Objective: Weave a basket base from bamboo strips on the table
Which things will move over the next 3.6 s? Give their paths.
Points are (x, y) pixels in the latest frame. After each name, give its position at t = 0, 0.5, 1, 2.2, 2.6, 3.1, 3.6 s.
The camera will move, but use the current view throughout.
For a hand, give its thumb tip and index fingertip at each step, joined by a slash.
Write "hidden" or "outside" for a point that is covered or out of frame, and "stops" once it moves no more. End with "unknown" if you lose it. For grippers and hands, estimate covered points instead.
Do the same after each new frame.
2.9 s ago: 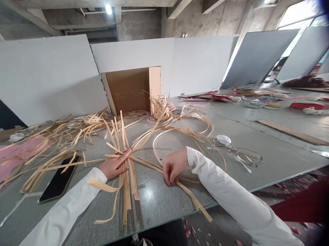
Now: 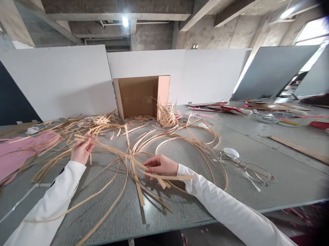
bunch of flat bamboo strips: (123, 154) (118, 152) (117, 151) (120, 144) (118, 144) (117, 145) (111, 146)
left hand: (91, 138)/(90, 135) (84, 136)/(82, 134) (83, 137)/(81, 135) (77, 136)/(78, 137) (76, 135)/(77, 137) (75, 137)/(77, 137) (73, 136)/(75, 136)
right hand: (147, 172)/(141, 169) (149, 171)/(142, 168) (151, 171)/(142, 163) (156, 146)/(158, 151) (155, 149)/(155, 151) (156, 153)/(157, 154) (154, 154)/(155, 155)

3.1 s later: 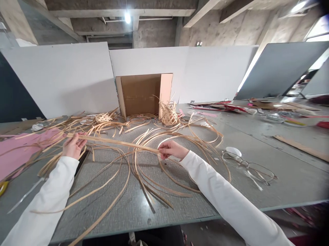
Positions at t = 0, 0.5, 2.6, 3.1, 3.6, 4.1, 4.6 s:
bunch of flat bamboo strips: (119, 143) (114, 143) hidden hidden hidden (132, 163) (133, 162)
left hand: (79, 134)/(80, 134) (76, 133)/(78, 133) (81, 135)/(79, 130) (88, 165)/(92, 160) (114, 164)/(121, 151) (126, 172)/(132, 156) (117, 157)/(124, 153)
right hand: (158, 151)/(159, 152) (156, 152)/(156, 152) (191, 136)/(186, 135) (210, 145)/(210, 146) (145, 156)/(139, 146) (134, 168)/(130, 156) (137, 164)/(132, 160)

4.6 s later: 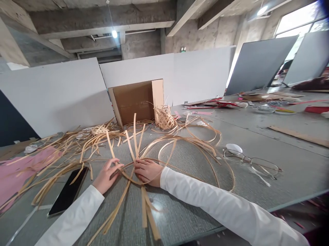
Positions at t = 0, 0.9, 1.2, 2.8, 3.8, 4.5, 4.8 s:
bunch of flat bamboo strips: (135, 174) (133, 173) (136, 186) hidden hidden hidden hidden
left hand: (117, 171)/(124, 166) (101, 161)/(108, 157) (96, 161)/(105, 158) (112, 177)/(124, 172) (117, 195)/(120, 169) (121, 186)/(124, 168) (121, 186)/(124, 169)
right hand: (139, 176)/(133, 172) (138, 172)/(129, 168) (136, 183)/(125, 184) (181, 138)/(181, 139) (138, 190)/(131, 179) (136, 178)/(140, 181) (144, 154)/(145, 158)

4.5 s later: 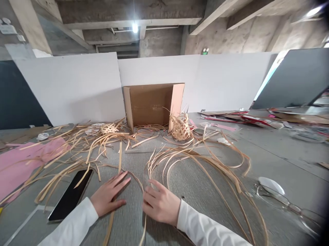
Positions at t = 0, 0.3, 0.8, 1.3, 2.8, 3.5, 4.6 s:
bunch of flat bamboo strips: hidden hidden hidden (121, 190) (128, 194) stops
left hand: (125, 201)/(131, 180) (126, 202)/(131, 181) (125, 200)/(135, 188) (126, 199)/(132, 180) (128, 200)/(135, 184) unknown
right hand: (146, 201)/(149, 205) (159, 174)/(158, 178) (131, 213)/(129, 212) (144, 200)/(140, 200) (139, 210)/(133, 205) (137, 203)/(133, 198) (139, 203)/(135, 192)

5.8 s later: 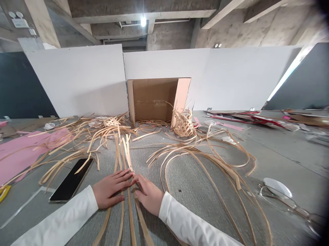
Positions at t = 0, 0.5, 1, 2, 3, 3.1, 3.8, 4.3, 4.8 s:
right hand: (139, 193)/(131, 185) (170, 178)/(161, 179) (154, 176)/(153, 180) (145, 206)/(137, 198) (141, 222)/(137, 185) (140, 221)/(136, 184) (140, 224)/(135, 185) (137, 225)/(133, 186) (141, 227)/(132, 192)

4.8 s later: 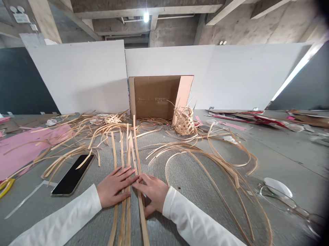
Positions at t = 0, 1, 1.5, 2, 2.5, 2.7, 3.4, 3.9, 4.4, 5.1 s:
left hand: (131, 194)/(139, 176) (130, 193)/(139, 176) (131, 198)/(138, 175) (130, 204)/(137, 173) (130, 202)/(138, 172) (130, 203)/(137, 173) (127, 201)/(136, 173) (121, 200)/(137, 177) (130, 199)/(139, 177) (131, 200)/(140, 182)
right hand: (140, 221)/(132, 188) (134, 209)/(124, 188) (135, 209)/(126, 192) (135, 205)/(128, 187) (134, 205)/(130, 185) (134, 206)/(132, 186) (133, 203)/(127, 189) (135, 203)/(128, 190) (135, 202)/(130, 189) (153, 187)/(146, 168)

